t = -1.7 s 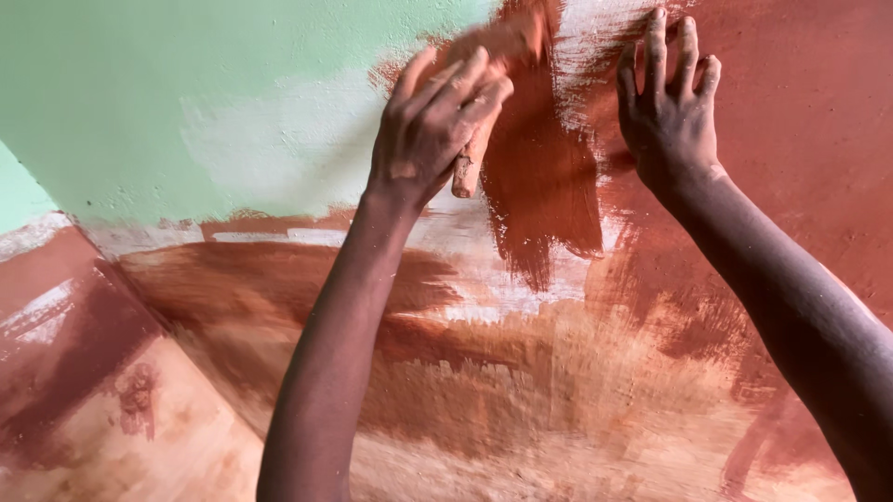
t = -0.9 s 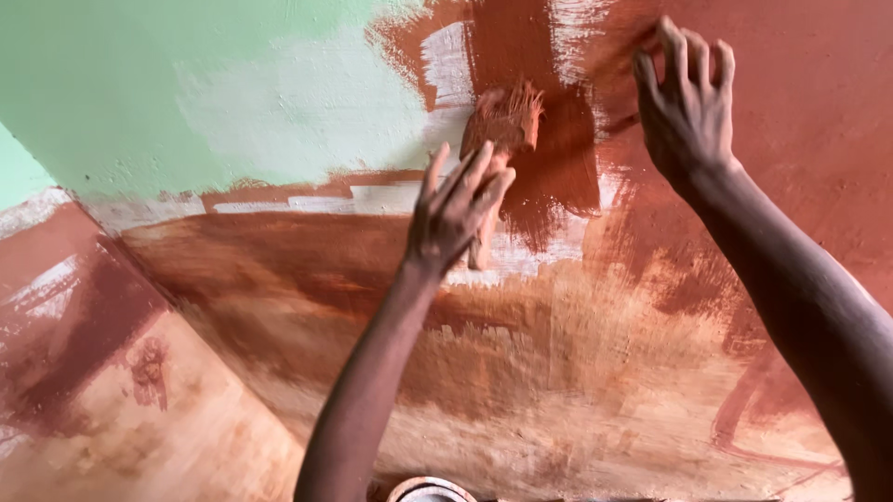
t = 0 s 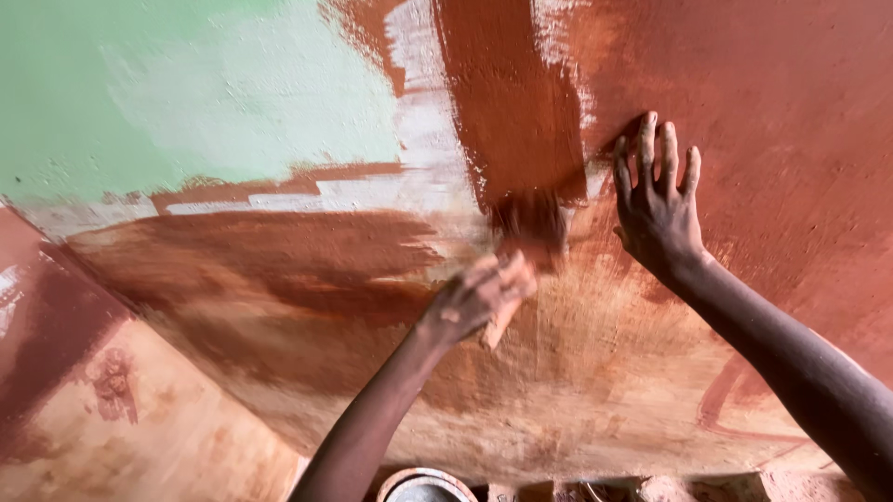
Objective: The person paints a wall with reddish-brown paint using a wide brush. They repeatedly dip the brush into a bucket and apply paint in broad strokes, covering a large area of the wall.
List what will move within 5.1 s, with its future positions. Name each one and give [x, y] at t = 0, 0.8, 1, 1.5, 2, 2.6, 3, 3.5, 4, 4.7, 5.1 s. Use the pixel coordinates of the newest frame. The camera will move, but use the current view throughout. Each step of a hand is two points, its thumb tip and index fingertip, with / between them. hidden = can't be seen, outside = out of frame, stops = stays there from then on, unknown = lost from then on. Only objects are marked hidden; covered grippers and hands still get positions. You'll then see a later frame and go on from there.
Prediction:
wide paintbrush: [519, 268] [507, 284] [477, 172] [537, 262] [577, 291] [523, 305] [575, 245] [579, 245] [567, 343] [568, 286] [559, 258]
left hand: [512, 280]/[540, 271] [494, 281]/[521, 279] [470, 197]/[478, 181] [517, 288]/[535, 272] [565, 332]/[556, 301] [487, 302]/[463, 226] [448, 255]/[468, 238] [488, 302]/[465, 227] [461, 272]/[466, 222] [471, 277]/[467, 226] [486, 268]/[461, 217]
right hand: [615, 227]/[625, 145] [612, 235]/[618, 155] [606, 260]/[621, 180] [564, 414]/[585, 298] [575, 332]/[584, 301] [551, 331]/[512, 312] [585, 273]/[566, 246] [597, 282]/[577, 250] [581, 343]/[562, 311] [575, 314]/[556, 283] [561, 294]/[547, 261]

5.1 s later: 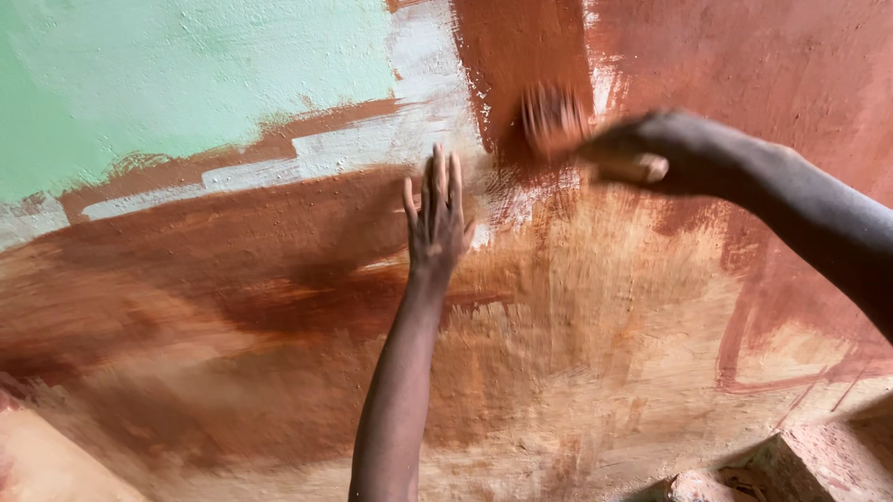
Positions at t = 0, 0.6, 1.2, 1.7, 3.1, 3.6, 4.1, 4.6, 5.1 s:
wide paintbrush: [583, 145] [525, 88] [515, 78] [521, 111] [517, 99] [515, 111] [550, 175] [571, 185] [606, 238]
left hand: [479, 225]/[451, 156] [435, 175]/[438, 111] [429, 184]/[438, 116] [428, 180]/[439, 115] [440, 198]/[440, 125] [434, 191]/[438, 119] [438, 180]/[438, 114] [446, 196]/[436, 125] [433, 231]/[445, 161]
right hand: [595, 184]/[567, 159] [559, 118]/[524, 106] [535, 107]/[512, 89] [528, 118]/[490, 110] [543, 129]/[511, 106] [524, 129]/[496, 120] [549, 192]/[533, 185] [581, 195]/[564, 189] [614, 264]/[585, 256]

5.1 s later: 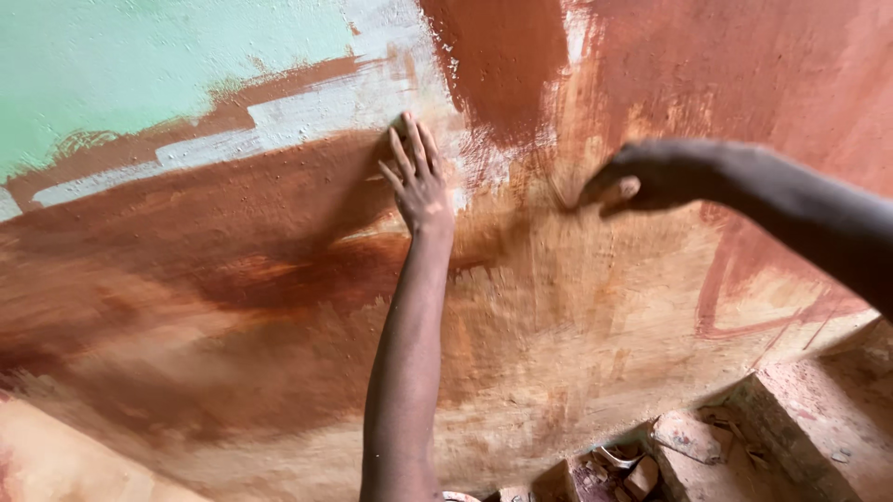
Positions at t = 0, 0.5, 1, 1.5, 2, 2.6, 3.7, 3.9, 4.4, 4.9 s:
wide paintbrush: [586, 195] [604, 112] [663, 350] [745, 387] [701, 352] [662, 344] outside outside outside outside
left hand: [412, 197]/[419, 121] [494, 234]/[483, 174] [558, 319]/[562, 280] [669, 403]/[662, 381] [718, 377]/[688, 352] [676, 370]/[646, 349] outside outside outside outside
right hand: [594, 221]/[565, 216] [613, 156]/[587, 135] [661, 366]/[651, 344] [728, 374]/[724, 356] [712, 388]/[726, 364] [675, 393]/[672, 352] outside outside outside outside

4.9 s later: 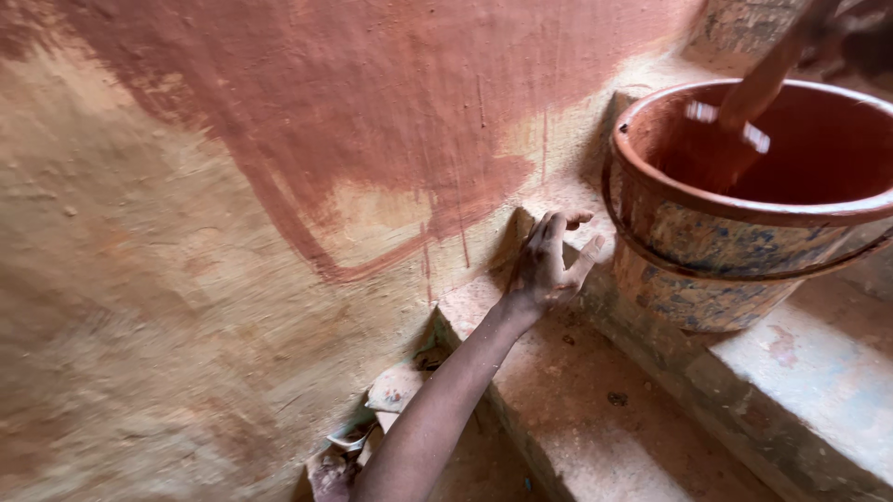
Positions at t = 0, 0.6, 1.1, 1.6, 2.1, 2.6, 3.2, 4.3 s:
wide paintbrush: [754, 95] [429, 133] [306, 294] [300, 273] [339, 255] [374, 242] [395, 237] [384, 229]
left hand: [601, 241]/[583, 217] [427, 273]/[415, 253] [329, 284]/[346, 291] [344, 289]/[325, 294] [360, 291]/[350, 275] [312, 312]/[302, 270] [297, 317]/[293, 278] [299, 314]/[293, 276]
right hand: [782, 38]/[783, 28] [445, 79]/[441, 79] [373, 279]/[365, 276] [362, 297]/[358, 294] [370, 284]/[371, 262] [392, 274]/[399, 252] [414, 266]/[418, 248] [398, 274]/[410, 245]

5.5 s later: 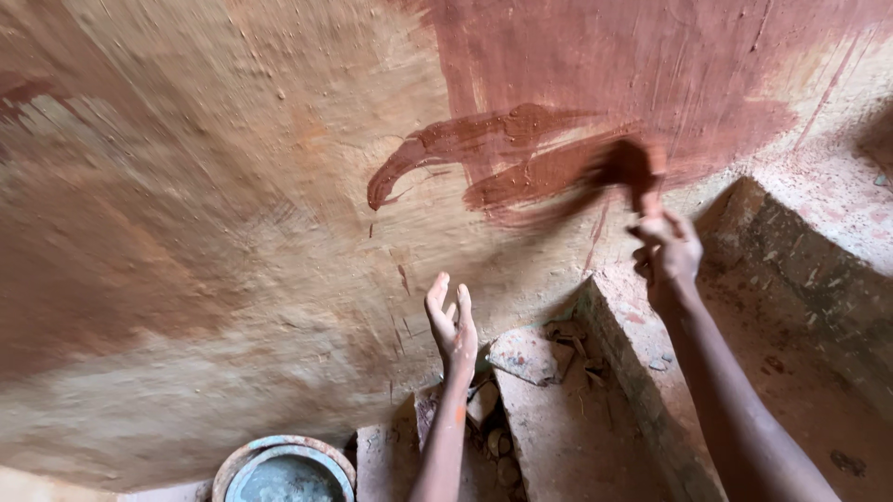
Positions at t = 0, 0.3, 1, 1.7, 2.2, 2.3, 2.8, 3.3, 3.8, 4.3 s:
wide paintbrush: [645, 188] [574, 199] [621, 177] [520, 207] [504, 220] [501, 224] [456, 237] [323, 253] [388, 226] [481, 219]
left hand: [462, 290]/[444, 275] [449, 298]/[441, 259] [399, 320]/[405, 261] [443, 285]/[439, 264] [510, 296]/[498, 264] [508, 295]/[496, 261] [458, 289]/[443, 261] [353, 297]/[325, 276] [412, 286]/[408, 265] [455, 288]/[453, 261]
right hand: [647, 225]/[658, 205] [558, 255]/[576, 218] [609, 199]/[618, 198] [531, 247]/[542, 220] [504, 257]/[521, 240] [509, 251]/[517, 241] [456, 272]/[467, 251] [460, 275]/[458, 274] [393, 277]/[411, 241] [447, 272]/[475, 237]

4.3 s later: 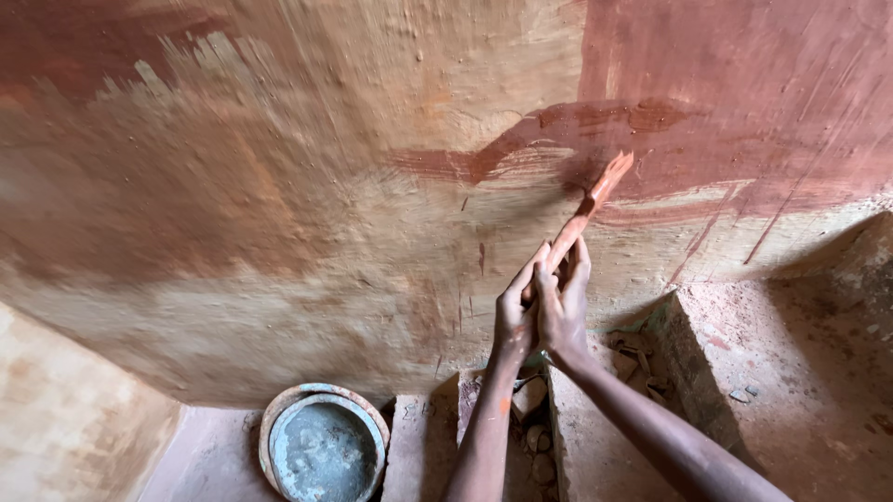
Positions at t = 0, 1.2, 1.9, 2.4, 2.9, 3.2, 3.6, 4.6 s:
wide paintbrush: [586, 212] [496, 210] [795, 134] [548, 210] [743, 128] [523, 212] [788, 127] [707, 162]
left hand: [543, 278]/[544, 250] [561, 303]/[527, 259] [520, 292]/[522, 245] [538, 291]/[542, 229] [465, 297]/[473, 240] [472, 296]/[486, 247] [474, 294]/[489, 250] [529, 286]/[549, 259]
right hand: [544, 259]/[574, 229] [530, 245]/[521, 223] [776, 183]/[804, 166] [586, 252]/[582, 215] [692, 194]/[715, 160] [567, 253]/[567, 210] [733, 202]/[782, 165] [676, 231]/[708, 192]

